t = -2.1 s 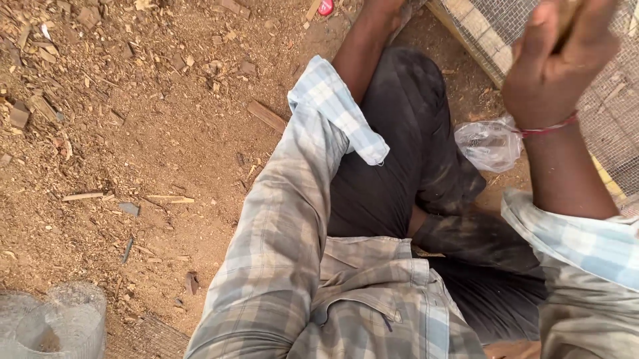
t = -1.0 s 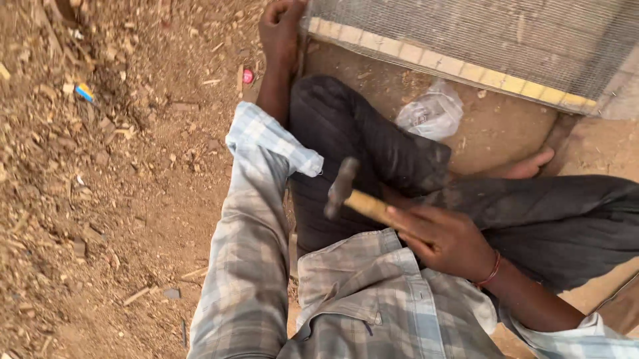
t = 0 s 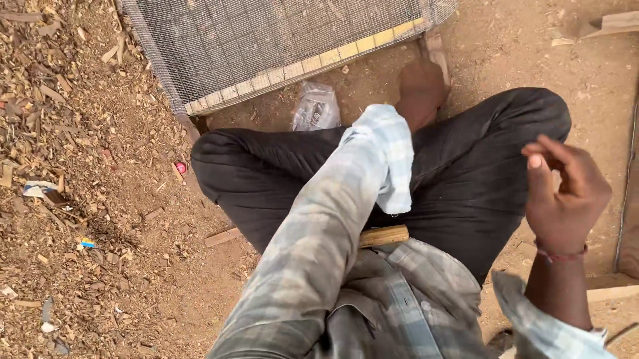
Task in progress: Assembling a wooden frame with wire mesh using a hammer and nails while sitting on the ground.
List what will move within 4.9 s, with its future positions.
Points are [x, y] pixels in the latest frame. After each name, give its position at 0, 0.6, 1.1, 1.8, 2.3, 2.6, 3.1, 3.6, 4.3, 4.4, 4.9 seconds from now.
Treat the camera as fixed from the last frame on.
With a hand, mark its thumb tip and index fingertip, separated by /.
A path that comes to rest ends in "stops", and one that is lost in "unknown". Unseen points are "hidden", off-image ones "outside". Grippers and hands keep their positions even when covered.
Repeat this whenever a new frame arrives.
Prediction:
wooden frame with wire mesh: [280, 35] [290, 23] [277, 32] [55, 89] [79, 78] [90, 39] outside outside [248, 61] stops
left hand: [455, 84]/[431, 84] [440, 94]/[424, 81] [431, 105]/[401, 80] [206, 250]/[185, 240] [234, 249]/[211, 250] [232, 248]/[208, 247] [228, 255]/[203, 249] [172, 188]/[150, 176] [289, 150]/[293, 145] [303, 142]/[306, 138] [302, 136]/[302, 134]
right hand: [535, 151]/[540, 143] [548, 198]/[541, 192] [524, 121]/[519, 112] outside/[242, 7] outside outside outside [393, 6]/outside [304, 114]/[305, 110] [312, 109]/[312, 105] [299, 121]/[302, 118]

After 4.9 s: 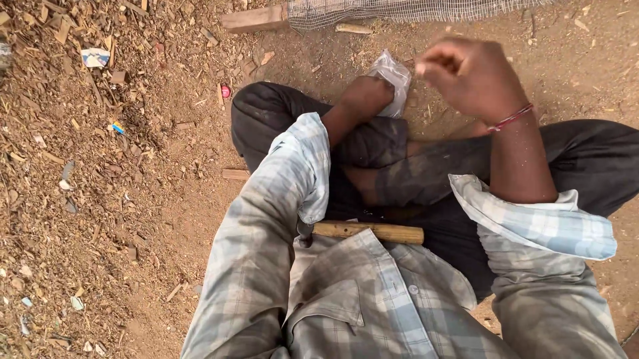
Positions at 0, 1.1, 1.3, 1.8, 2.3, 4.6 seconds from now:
wooden-handled hammer: [357, 230] [415, 75] [420, 7] [409, 10] [415, 6] outside
left hand: [380, 101]/[381, 99] outside outside outside outside outside
right hand: [415, 80]/[416, 78] [420, 112]/[413, 80] [422, 41]/outside [418, 47]/outside [420, 44]/outside [372, 17]/outside

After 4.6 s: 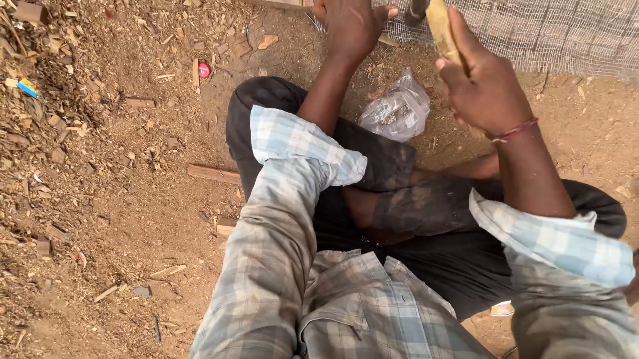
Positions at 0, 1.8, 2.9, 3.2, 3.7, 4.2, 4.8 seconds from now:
wooden-handled hammer: [441, 30] [547, 13] [575, 113] [571, 113] [564, 109] [589, 103] [564, 75]
left hand: outside outside/[374, 5] [396, 116]/[394, 117] [396, 118]/[394, 118] [448, 77]/[452, 77] unknown
right hand: [450, 56]/[467, 4] [492, 33]/outside [572, 91]/[567, 97] [572, 90]/[565, 109] [571, 83]/[560, 95] [592, 83]/[585, 83] [556, 78]/[559, 71]

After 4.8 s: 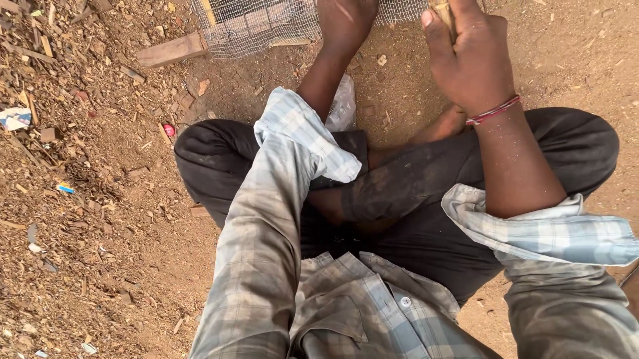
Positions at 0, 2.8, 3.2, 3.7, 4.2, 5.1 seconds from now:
wooden-handled hammer: [440, 10] [459, 5] [494, 1] [531, 22] [418, 41] [418, 41]
wooden frame with wire mesh: [300, 20] [300, 20] [358, 12] [354, 25] [317, 48] [317, 48]
right hand: [430, 19]/[436, 7] [447, 21]/outside outside [512, 15]/[512, 19] [422, 73]/[423, 17] [415, 70]/[421, 7]

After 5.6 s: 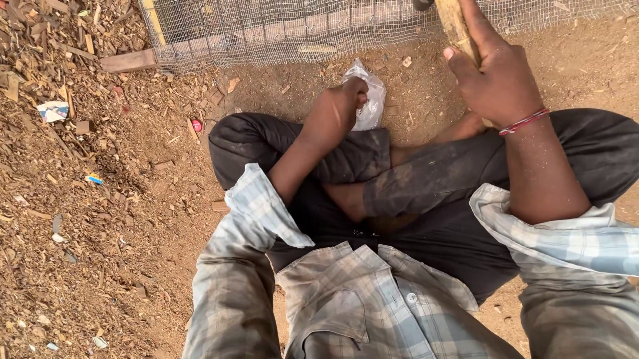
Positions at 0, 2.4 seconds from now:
wooden-handled hammer: [455, 28] [493, 30]
left hand: [360, 98]/[361, 89] [382, 2]/[374, 12]
right hand: [447, 54]/outside [475, 37]/outside

